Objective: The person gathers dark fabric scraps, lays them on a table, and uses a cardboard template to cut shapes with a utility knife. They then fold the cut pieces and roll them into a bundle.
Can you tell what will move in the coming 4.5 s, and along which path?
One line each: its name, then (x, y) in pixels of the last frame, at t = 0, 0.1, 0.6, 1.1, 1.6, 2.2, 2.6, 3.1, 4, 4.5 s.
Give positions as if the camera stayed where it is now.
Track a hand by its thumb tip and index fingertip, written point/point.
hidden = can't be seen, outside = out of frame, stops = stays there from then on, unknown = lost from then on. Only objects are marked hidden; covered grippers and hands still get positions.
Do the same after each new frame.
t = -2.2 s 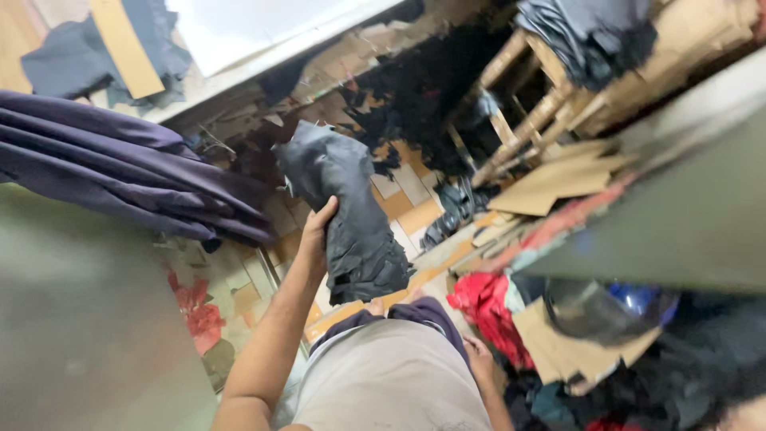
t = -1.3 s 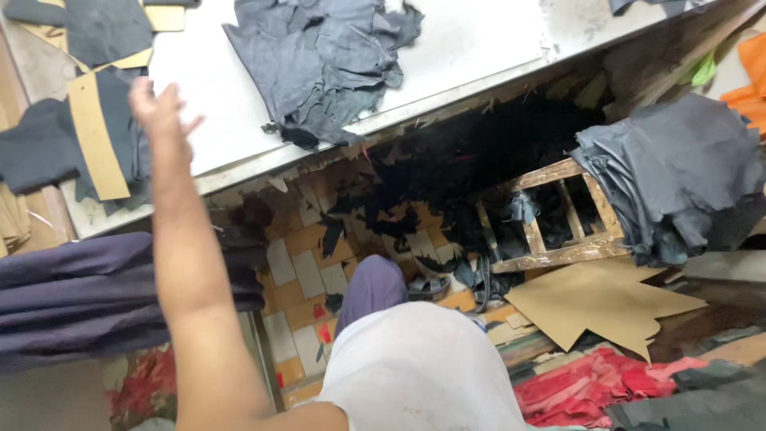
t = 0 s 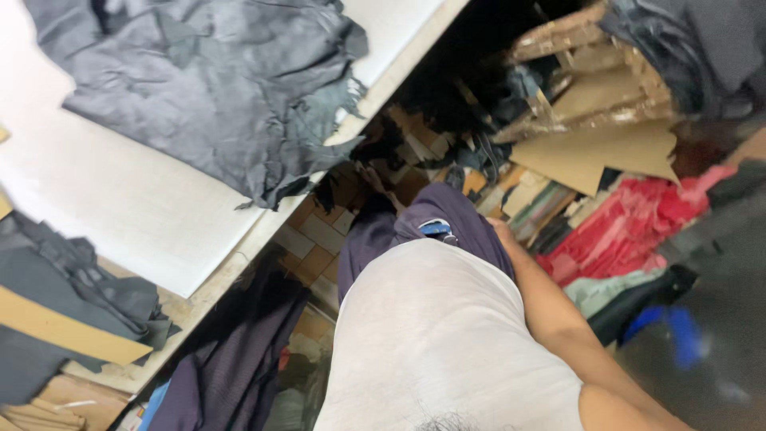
bundle of dark leather scraps: (215, 90) (215, 90) (215, 90) (208, 35) (173, 13) (218, 41) (182, 46) outside outside outside
right hand: (463, 209)/(456, 206) (457, 191)/(454, 185) (372, 129)/(363, 121) (330, 64)/(316, 58) (285, 82)/(243, 48) outside outside outside outside outside

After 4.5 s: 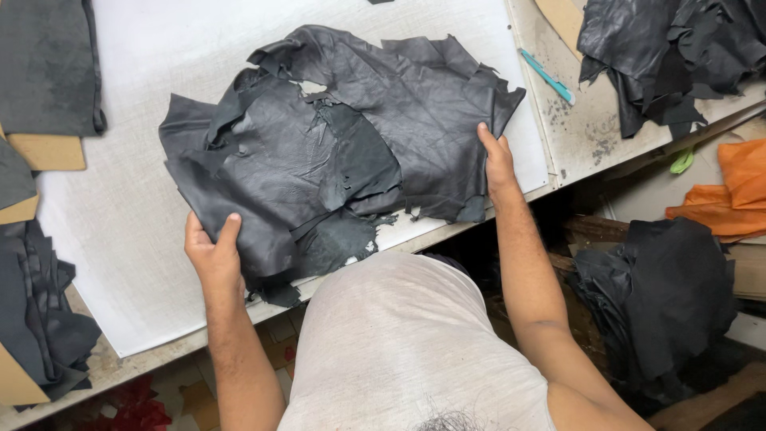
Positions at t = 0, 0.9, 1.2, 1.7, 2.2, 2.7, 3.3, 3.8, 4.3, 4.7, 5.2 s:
bundle of dark leather scraps: (413, 126) (463, 133) (459, 130) (466, 129) (470, 132) (414, 130) (411, 130) (427, 135) (401, 129) (380, 143) (383, 163)
left hand: (234, 215)/(216, 198) (261, 188)/(226, 156) (342, 197)/(326, 162) (297, 158)/(304, 131) (294, 182)/(264, 168) (242, 234)/(195, 229) (281, 232)/(262, 217) (239, 232)/(222, 227) (244, 236)/(227, 234) (360, 229)/(354, 202) (247, 253)/(211, 244)
right hand: (483, 125)/(469, 120) (515, 121)/(486, 103) (464, 126)/(472, 107) (473, 129)/(478, 113) (472, 137)/(467, 112) (432, 140)/(411, 120) (438, 143)/(428, 126) (424, 150)/(416, 127) (402, 157)/(394, 150) (385, 179)/(379, 162) (398, 162)/(377, 159)

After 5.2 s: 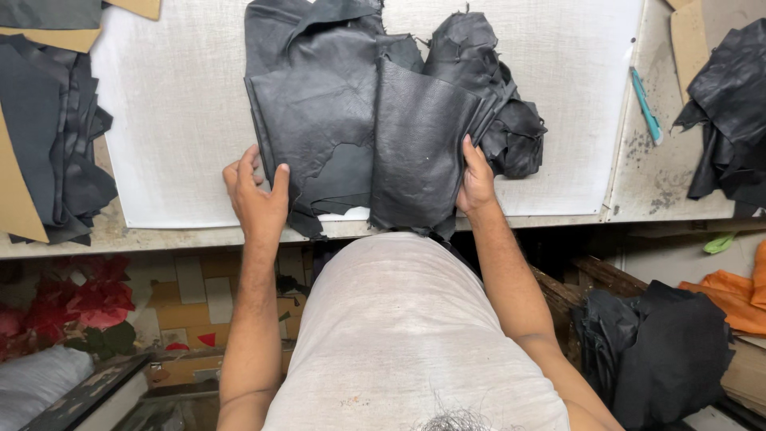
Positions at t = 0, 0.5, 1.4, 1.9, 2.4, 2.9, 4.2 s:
bundle of dark leather scraps: (449, 132) (460, 117) (576, 129) (461, 114) (509, 131) (463, 123) (547, 139)
left hand: (289, 169)/(256, 145) (427, 152)/(429, 133) outside (290, 135)/(282, 127) (313, 162)/(278, 135) (417, 176)/(422, 157) (202, 42)/(190, 27)
right hand: (469, 134)/(447, 124) (469, 138)/(458, 123) (621, 144)/(595, 113) (445, 129)/(447, 106) (530, 149)/(527, 119) (460, 156)/(461, 129) (572, 152)/(549, 123)

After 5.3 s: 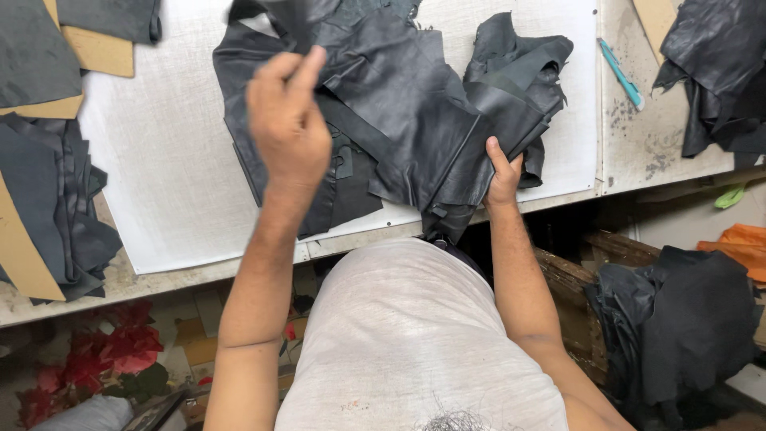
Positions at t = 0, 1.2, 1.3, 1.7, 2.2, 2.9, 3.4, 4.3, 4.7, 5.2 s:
bundle of dark leather scraps: (497, 120) (502, 104) (501, 103) (504, 103) (500, 101) (508, 105) (515, 103) (513, 101) (509, 103) (498, 106)
long notched dark leather scrap: (269, 114) (269, 114) (278, 113) (168, 167) (177, 124) (298, 112) (374, 30) (294, 118) (288, 136) (216, 134)
left hand: (305, 93)/(318, 57) (316, 157)/(294, 141) (330, 164)/(317, 152) (79, 199)/(96, 159) (183, 144)/(220, 99) (162, 114)/(158, 118) outside (323, 173)/(319, 163) (302, 206)/(303, 188) (100, 158)/(77, 134)
right hand: (492, 140)/(494, 119) (529, 116)/(546, 93) (531, 119)/(548, 92) (531, 121)/(548, 95) (531, 120)/(549, 93) (530, 124)/(549, 100) (527, 122)/(543, 95) (561, 108)/(548, 87) (555, 106)/(549, 80) (544, 108)/(531, 86)

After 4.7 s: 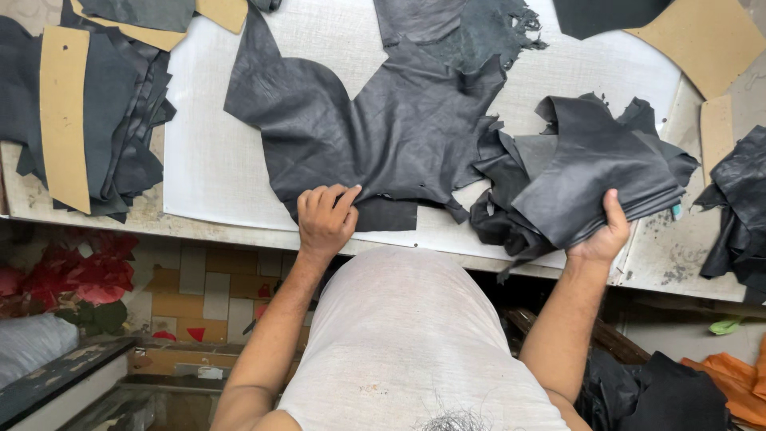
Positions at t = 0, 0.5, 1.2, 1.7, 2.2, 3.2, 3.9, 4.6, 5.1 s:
bundle of dark leather scraps: (580, 174) (566, 173) (530, 180) (521, 183) (693, 333) outside (706, 428) stops
folded frayed dark leather scrap: (455, 26) (455, 26) (455, 26) (455, 26) (507, 57) (574, 155) (428, 124) outside outside
long notched dark leather scrap: (359, 132) (298, 108) (196, 79) (196, 79) (196, 79) (196, 79) (196, 79) (286, 81) (346, 83)
flat stepped dark leather scrap: (385, 215) (385, 215) (447, 176) (494, 215) hidden hidden hidden hidden hidden
left hand: (347, 199)/(355, 183) (195, 94)/(185, 66) (418, 166)/(402, 170) (383, 18)/(367, 1) (398, 73)/(386, 64) (486, 69)/(480, 64) (357, 128)/(350, 99) (320, 78)/(310, 57) (472, 167)/(437, 108)
right hand: (612, 189)/(611, 164) (598, 187)/(590, 164) (529, 194)/(539, 165) (492, 204)/(497, 180) (710, 363)/(700, 328) outside (487, 232)/(485, 222) outside (764, 160)/outside

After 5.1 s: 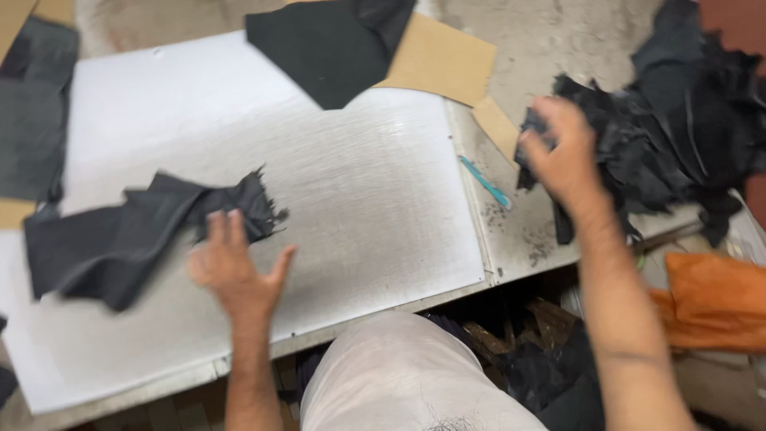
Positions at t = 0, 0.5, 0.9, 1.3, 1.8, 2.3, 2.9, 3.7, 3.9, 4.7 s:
folded frayed dark leather scrap: (598, 150) (535, 162) stops
long notched dark leather scrap: (144, 233) (167, 226) (167, 226) (167, 226) (169, 223) (202, 228) (236, 284) (259, 197) (261, 206) (271, 241)
left hand: (291, 255)/(232, 222) (376, 336)/(361, 266) (316, 349)/(275, 279) (290, 350)/(262, 287) (72, 251)/(78, 259) (124, 245)/(97, 254) (88, 337)/(52, 317) (184, 249)/(177, 256) (173, 254)/(167, 257) (199, 297)/(179, 283)
right hand: (523, 149)/(536, 113) (306, 243)/(308, 244) (261, 293)/(241, 256) (240, 269)/(212, 258) (263, 195)/(285, 164) (314, 201)/(311, 193) (427, 218)/(428, 214) (375, 196)/(389, 175) (364, 213)/(375, 196) (369, 230)/(382, 226)

